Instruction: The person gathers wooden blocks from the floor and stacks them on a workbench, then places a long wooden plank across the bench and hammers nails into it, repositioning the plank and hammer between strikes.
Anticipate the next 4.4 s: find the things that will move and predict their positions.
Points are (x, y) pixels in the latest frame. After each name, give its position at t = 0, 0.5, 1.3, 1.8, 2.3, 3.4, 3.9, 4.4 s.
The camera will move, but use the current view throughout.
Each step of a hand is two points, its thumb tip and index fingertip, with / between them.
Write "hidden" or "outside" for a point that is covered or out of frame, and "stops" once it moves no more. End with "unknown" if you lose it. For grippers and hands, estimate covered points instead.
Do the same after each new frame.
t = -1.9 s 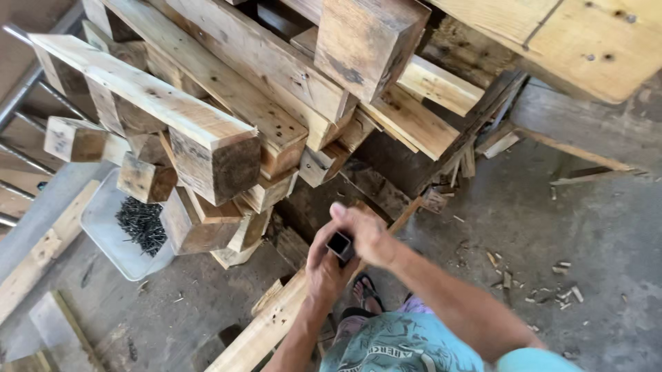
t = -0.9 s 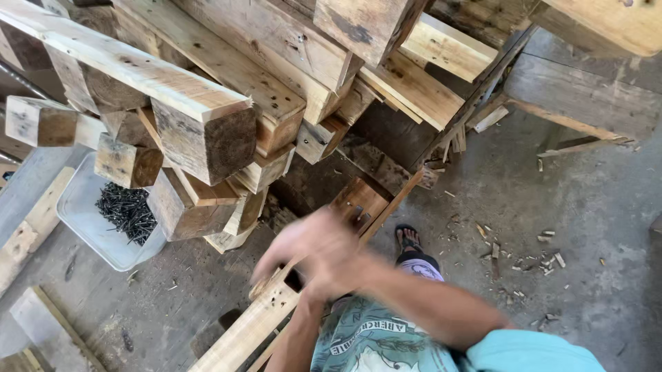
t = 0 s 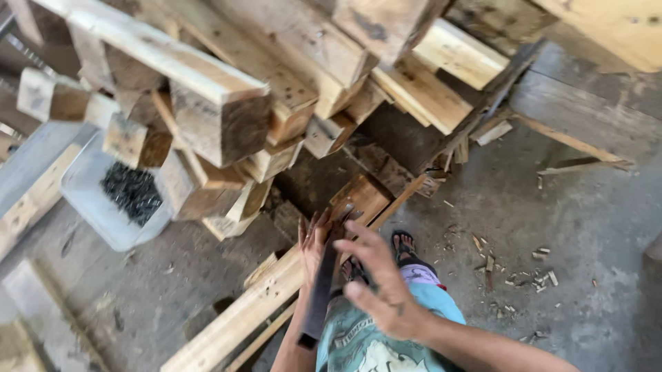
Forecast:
claw hammer with black metal handle: (323, 281) (225, 266) (445, 266) (491, 240) (489, 214) hidden hidden (474, 257)
long pale wooden plank: (267, 291) (275, 279) (275, 279) (281, 281) (282, 280) (287, 275) stops
left hand: (343, 232)/(332, 225) (201, 310)/(188, 306) (376, 278)/(350, 226) (370, 227)/(336, 193) (369, 228)/(338, 197) (223, 254)/(218, 251) (136, 184)/(140, 184) (120, 186)/(119, 184)
right hand: (351, 285)/(341, 247) (390, 268)/(386, 237) (460, 288)/(456, 264) (486, 262)/(495, 256) (488, 232)/(486, 212) unknown

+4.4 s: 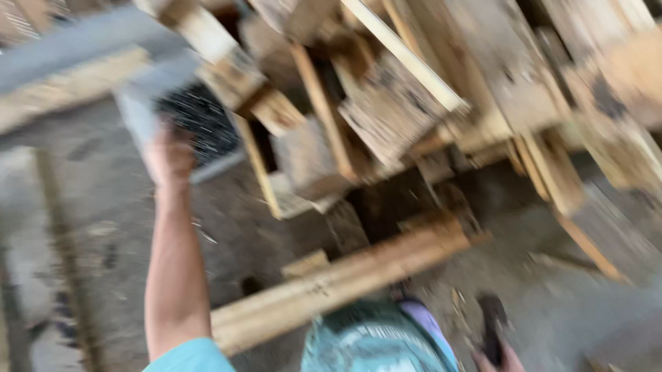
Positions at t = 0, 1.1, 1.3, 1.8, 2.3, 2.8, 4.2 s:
claw hammer with black metal handle: (491, 329) (559, 278) (557, 273) (527, 261) (539, 290) (536, 311) (500, 295)
long pale wooden plank: (336, 284) (314, 282) (313, 282) (312, 282) (310, 279) (308, 286) (312, 289)
left hand: (188, 118)/(188, 114) (440, 243)/(437, 235) (442, 244)/(438, 237) (440, 245)/(438, 239) (420, 264)/(396, 216) (409, 265)/(388, 218) (400, 274)/(388, 225)
right hand: (477, 340)/(488, 329) (557, 305)/(555, 284) (534, 293)/(545, 279) (515, 281)/(519, 260) (528, 292)/(527, 285) (522, 308)/(520, 294) (487, 292)/(486, 288)

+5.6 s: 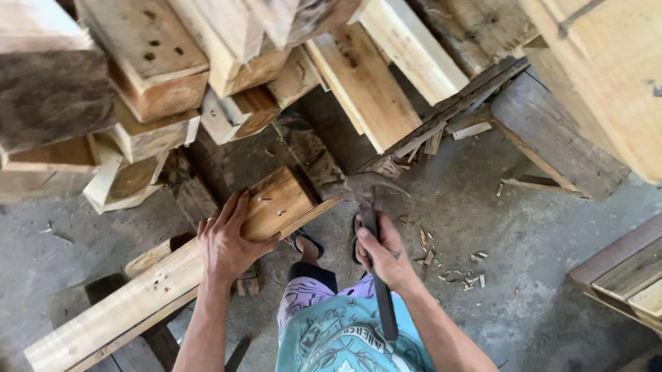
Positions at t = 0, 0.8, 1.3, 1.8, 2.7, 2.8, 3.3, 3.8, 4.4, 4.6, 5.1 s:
claw hammer with black metal handle: (372, 236) (385, 237) (392, 234) (398, 219) (438, 265) (400, 193) (361, 200) (342, 199) (354, 196) (389, 209) (433, 242)
long pale wooden plank: (171, 279) (174, 276) (177, 272) (175, 270) (177, 271) (176, 272) (177, 271) (175, 270) (171, 268) stops
left hand: (272, 238)/(245, 192) (277, 238)/(251, 188) (280, 234)/(254, 189) (284, 232)/(257, 184) (291, 229)/(261, 181) (290, 228)/(259, 179) (293, 228)/(261, 180) (296, 226)/(261, 175) (293, 219)/(258, 172) (287, 217)/(252, 172) (237, 103)/(228, 96)
right hand: (361, 231)/(359, 223) (372, 233)/(373, 224) (381, 231)/(384, 228) (394, 237)/(398, 223) (473, 251)/(459, 229) (367, 219)/(367, 195) (347, 222)/(353, 199) (344, 223)/(348, 196) (349, 215)/(355, 200) (380, 220)/(385, 216) (419, 237)/(425, 234)

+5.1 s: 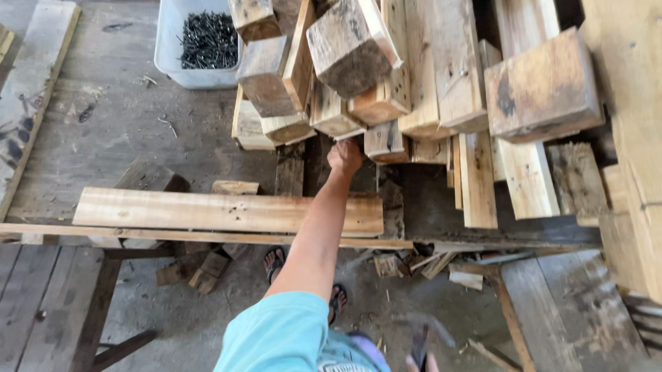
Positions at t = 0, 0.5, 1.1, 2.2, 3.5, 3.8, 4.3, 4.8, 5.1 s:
claw hammer with black metal handle: (420, 343) (435, 356) (400, 313) (413, 288) (233, 220) (241, 209) (251, 196) (265, 184) (267, 182)
long pale wooden plank: (233, 213) (233, 213) (241, 219) (239, 227) (277, 220) (275, 213) (275, 208) (284, 197) (281, 192)
dark weathered wooden block: (150, 178) (150, 178) (150, 178) (150, 178) (151, 196) (147, 196) (166, 204) (142, 199) (135, 201)
left hand: (359, 146)/(354, 138) (303, 175)/(307, 156) (240, 232)/(224, 214) (300, 243)/(301, 199) (164, 187)/(179, 181) (166, 179)/(182, 177) (167, 167)/(187, 172) (114, 182)/(134, 178) (136, 231)/(119, 190)
right hand: (410, 331)/(416, 332) (421, 359)/(428, 365) (388, 327)/(395, 315) (408, 280)/(413, 285) (243, 235)/(240, 212) (242, 228)/(245, 192) (249, 221)/(251, 191) (256, 210)/(272, 187) (260, 209)/(273, 186)

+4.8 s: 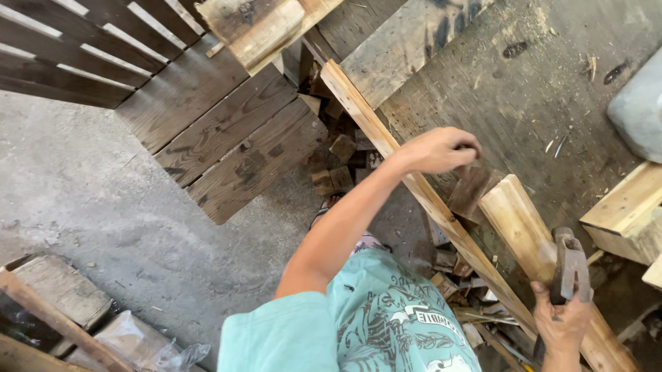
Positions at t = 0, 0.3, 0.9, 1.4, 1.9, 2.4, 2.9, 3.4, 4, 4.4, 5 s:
claw hammer with black metal handle: (568, 274) (571, 274) (562, 269) (550, 265) (534, 269) (520, 266) stops
long pale wooden plank: (564, 295) (561, 285) (554, 278) (554, 288) (544, 290) (541, 295) stops
dark weathered wooden block: (472, 189) (471, 191) (479, 182) (466, 175) (449, 183) (444, 181) (440, 180) (436, 177) (436, 177) (437, 177) (462, 178)
left hand: (473, 155)/(477, 156) (450, 220)/(463, 160) (473, 147)/(510, 147) (455, 209)/(496, 153) (436, 214)/(484, 164) (432, 214)/(484, 164) (434, 220)/(485, 164) (433, 220)/(484, 164) (436, 221)/(483, 165) (445, 226)/(473, 167) (445, 212)/(451, 202)
right hand: (531, 279)/(564, 277) (533, 281)/(566, 278) (530, 277)/(568, 262) (521, 274)/(565, 264) (511, 282)/(554, 269) (504, 284)/(547, 265) stops

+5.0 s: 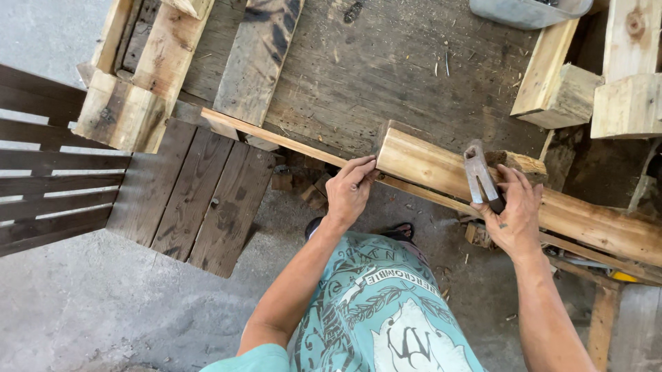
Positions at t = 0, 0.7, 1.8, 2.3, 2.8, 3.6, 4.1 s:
claw hammer with black metal handle: (483, 181) (468, 183) (469, 177) (468, 177) (534, 212) (465, 217) (459, 214)
long pale wooden plank: (517, 198) (501, 202) (513, 200) stops
left hand: (376, 171)/(374, 160) (366, 177)/(364, 168) (390, 151)/(390, 146) (407, 159)/(402, 155) (412, 168)/(409, 162) (402, 170)/(410, 161) (365, 138)/(362, 130)
right hand: (473, 203)/(502, 167) (465, 206)/(492, 176) (460, 201)/(494, 166) (458, 202)/(483, 176) (495, 229)/(513, 211) (448, 222)/(463, 219) (446, 223)/(469, 207)

